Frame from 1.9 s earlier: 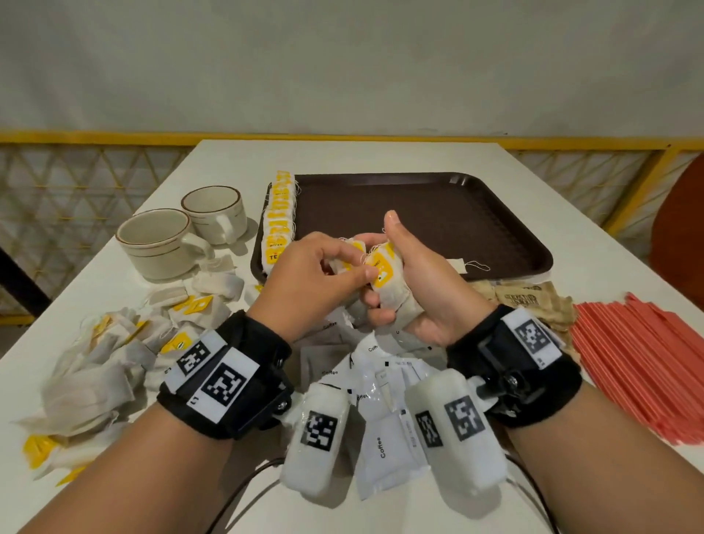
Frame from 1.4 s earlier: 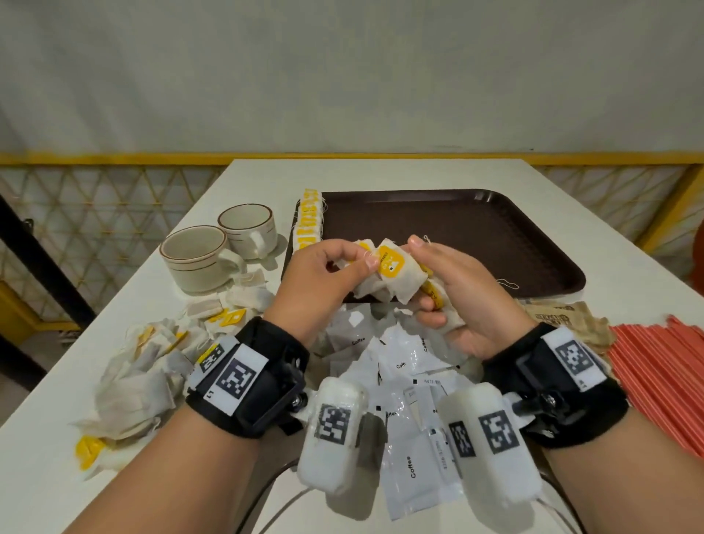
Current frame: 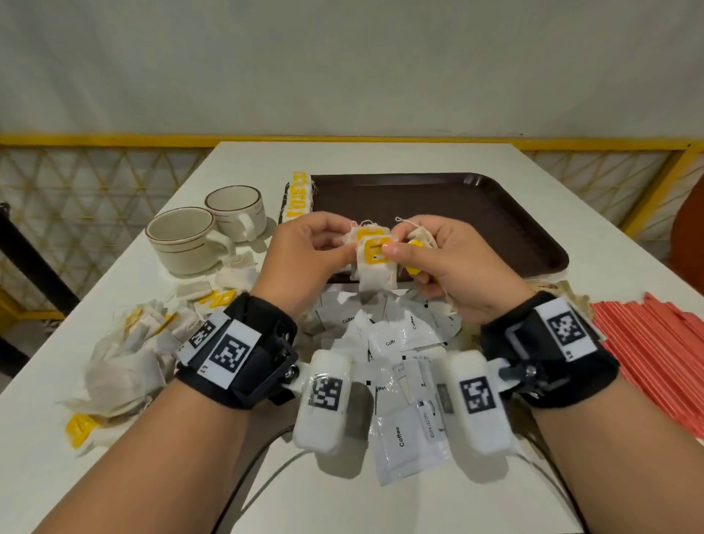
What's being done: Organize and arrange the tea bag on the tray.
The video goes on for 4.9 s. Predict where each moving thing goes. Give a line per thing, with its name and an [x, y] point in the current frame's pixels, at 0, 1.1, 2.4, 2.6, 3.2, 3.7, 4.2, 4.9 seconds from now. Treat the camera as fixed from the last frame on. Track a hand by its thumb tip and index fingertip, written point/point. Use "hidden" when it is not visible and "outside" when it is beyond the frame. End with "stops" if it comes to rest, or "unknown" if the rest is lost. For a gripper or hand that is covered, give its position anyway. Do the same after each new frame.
stack of yellow-tagged tea bags: [373, 255] [375, 249] [360, 246] [367, 253] [382, 265] [369, 239] [374, 250] [357, 240]
white tea bag with yellow tag: [418, 249] hidden [417, 257] [419, 243] [410, 242] [404, 242] [393, 215] [398, 237]
left hand: [367, 246]/[362, 231] [378, 238]/[378, 249] [351, 243]/[345, 213] [358, 241]/[354, 217] [388, 261]/[374, 220] [349, 229]/[376, 225] [392, 245]/[383, 249] [358, 235]/[356, 247]
right hand: [384, 249]/[394, 247] [410, 218]/[409, 214] [385, 274]/[381, 260] [383, 250]/[384, 234] [380, 230]/[380, 232] [407, 236]/[388, 195] [382, 229]/[384, 192] [391, 227]/[404, 222]

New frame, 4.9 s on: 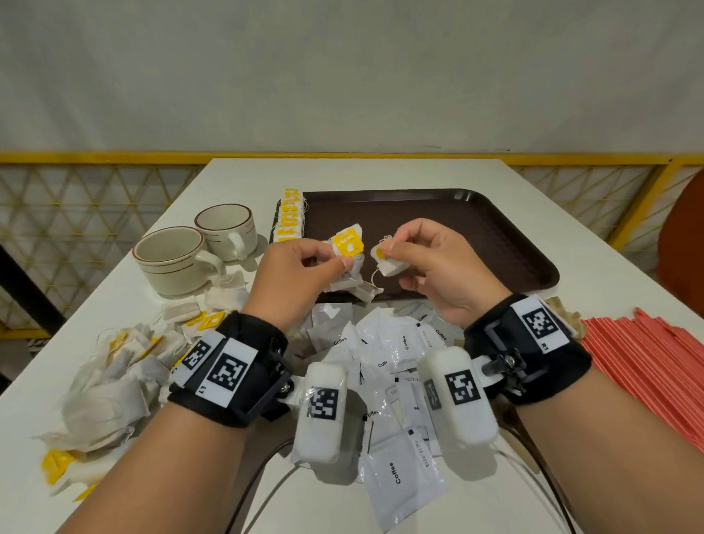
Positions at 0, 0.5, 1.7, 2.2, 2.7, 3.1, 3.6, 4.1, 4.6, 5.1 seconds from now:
stack of yellow-tagged tea bags: [348, 260] [347, 260] [343, 265] [344, 265] [356, 271] [363, 271] [329, 259] [327, 260] [325, 250] [325, 235]
white tea bag with yellow tag: [388, 257] [382, 251] [382, 271] [375, 265] [365, 276] [370, 263] hidden hidden hidden hidden
white tea bag with yellow tag: hidden hidden hidden hidden hidden hidden [446, 279] [415, 245] [362, 248] [347, 274]
left hand: [349, 255]/[347, 267] [350, 256]/[349, 264] [342, 259]/[338, 246] [344, 257]/[331, 242] [347, 255]/[337, 245] [357, 251]/[351, 242] [320, 238]/[316, 230] [315, 240]/[318, 229] [313, 230]/[313, 217] [311, 227]/[311, 210]
right hand: [381, 246]/[394, 242] [390, 241]/[395, 223] [380, 253]/[378, 233] [384, 245]/[378, 233] [368, 260]/[370, 244] [365, 254]/[366, 242] [449, 286]/[449, 269] [407, 241]/[411, 232] [376, 245]/[364, 237] [349, 267]/[337, 258]

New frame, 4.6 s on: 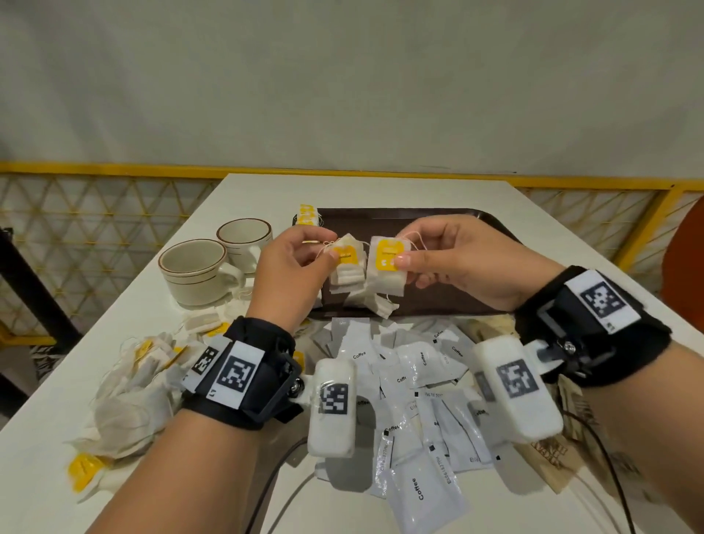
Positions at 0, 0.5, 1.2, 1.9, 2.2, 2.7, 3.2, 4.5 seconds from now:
stack of yellow-tagged tea bags: [348, 266] [349, 252] [345, 261] [319, 253] [321, 254] [322, 255] [324, 256] [318, 253]
white tea bag with yellow tag: [387, 265] [369, 290] [346, 251] hidden hidden hidden hidden hidden
white tea bag with yellow tag: hidden hidden [381, 305] [378, 303] [389, 301] [390, 288] [378, 290] [354, 296]
white tea bag with yellow tag: hidden hidden [359, 292] [356, 295] [356, 295] [356, 295] [356, 295] [335, 294]
left hand: [337, 246]/[337, 234] [335, 244]/[336, 227] [344, 248]/[329, 224] [315, 241]/[303, 224] [317, 242]/[304, 225] [319, 243]/[305, 224] [321, 243]/[307, 225] [313, 243]/[300, 226]
right hand: [402, 263]/[388, 255] [372, 283]/[359, 274] [364, 251]/[361, 247] [395, 306]/[373, 295] [397, 306]/[385, 295] [394, 275]/[371, 275] [372, 282]/[352, 279] [346, 287]/[339, 276]

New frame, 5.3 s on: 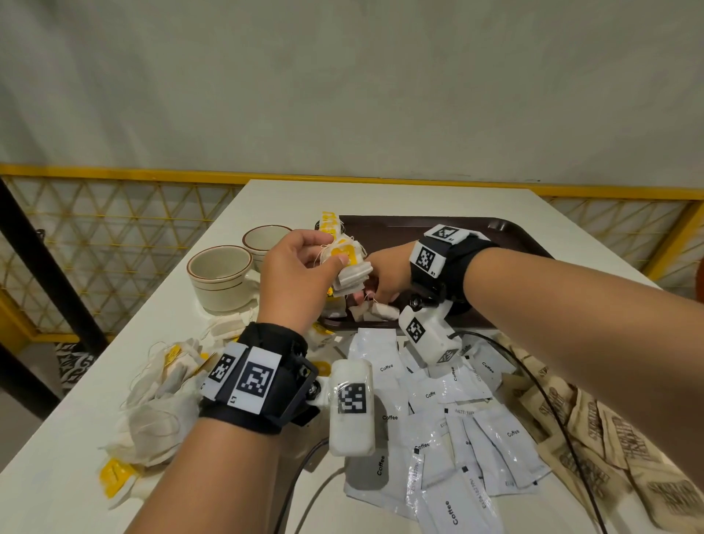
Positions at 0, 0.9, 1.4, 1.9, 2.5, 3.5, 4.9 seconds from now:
stack of yellow-tagged tea bags: [348, 265] [345, 267] [349, 272] [333, 264] [360, 194] [354, 229] [354, 241]
white tea bag with yellow tag: [384, 312] [385, 258] [366, 217] [349, 219] hidden hidden hidden
left hand: [344, 253]/[331, 235] [343, 255]/[331, 238] [348, 264]/[338, 248] [330, 255]/[319, 240] [362, 185]/[355, 172] [344, 208]/[350, 207] [347, 211]/[353, 213]
right hand: [376, 301]/[366, 297] [397, 249]/[383, 250] [364, 208]/[364, 202] [353, 213]/[351, 206] [369, 173]/[370, 180] [369, 232]/[366, 217] [379, 231]/[362, 231]

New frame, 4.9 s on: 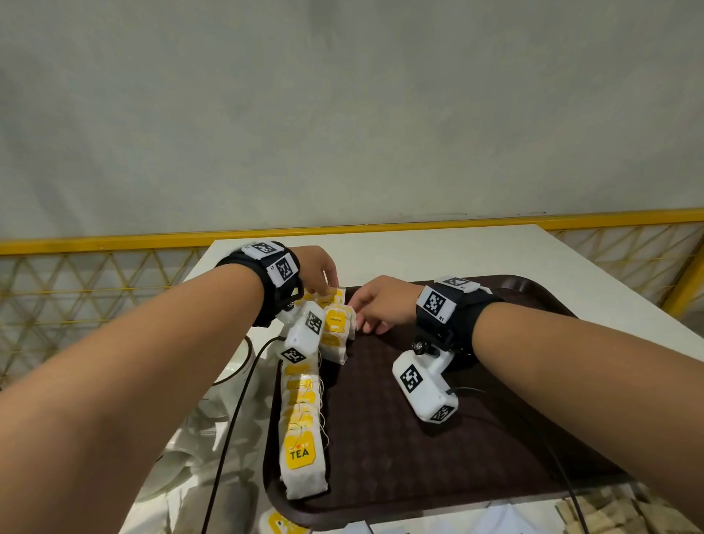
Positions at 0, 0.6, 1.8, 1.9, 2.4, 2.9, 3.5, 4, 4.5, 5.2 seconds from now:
stack of yellow-tagged tea bags: [337, 328] [336, 326] [340, 325] [339, 325] [342, 325] [336, 327] [340, 344] [336, 328] stops
left hand: [326, 288]/[333, 288] [314, 285]/[308, 281] [311, 280]/[304, 275] [315, 284]/[303, 279] [324, 299]/[313, 296] [323, 311]/[321, 300] [338, 332]/[334, 326] [319, 313]/[327, 313] [319, 319]/[327, 319] [320, 311]/[317, 311]
right hand: [368, 314]/[346, 317] [348, 304]/[345, 302] [342, 306]/[343, 305] [344, 307]/[343, 307] [351, 302]/[349, 301] [343, 310]/[338, 304] [345, 307]/[338, 302] [338, 323]/[348, 322] [349, 354]/[348, 326] [351, 355]/[347, 331]

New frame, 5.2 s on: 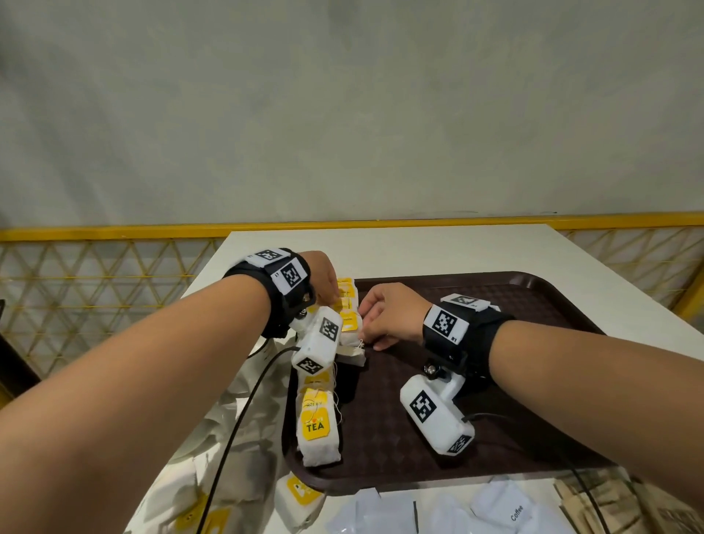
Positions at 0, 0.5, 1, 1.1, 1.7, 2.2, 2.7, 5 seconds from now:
left hand: [333, 300]/[331, 300] [330, 303]/[333, 301] [336, 322]/[329, 315] [335, 322]/[327, 312] [337, 312]/[325, 305] [322, 285]/[311, 280] [320, 293]/[308, 289] unknown
right hand: [363, 341]/[360, 319] [353, 360]/[351, 344] [349, 356]/[360, 337] [348, 351]/[358, 338] [360, 323]/[348, 318] [358, 297]/[348, 299] [354, 291]/[354, 273] [360, 296]/[353, 294]

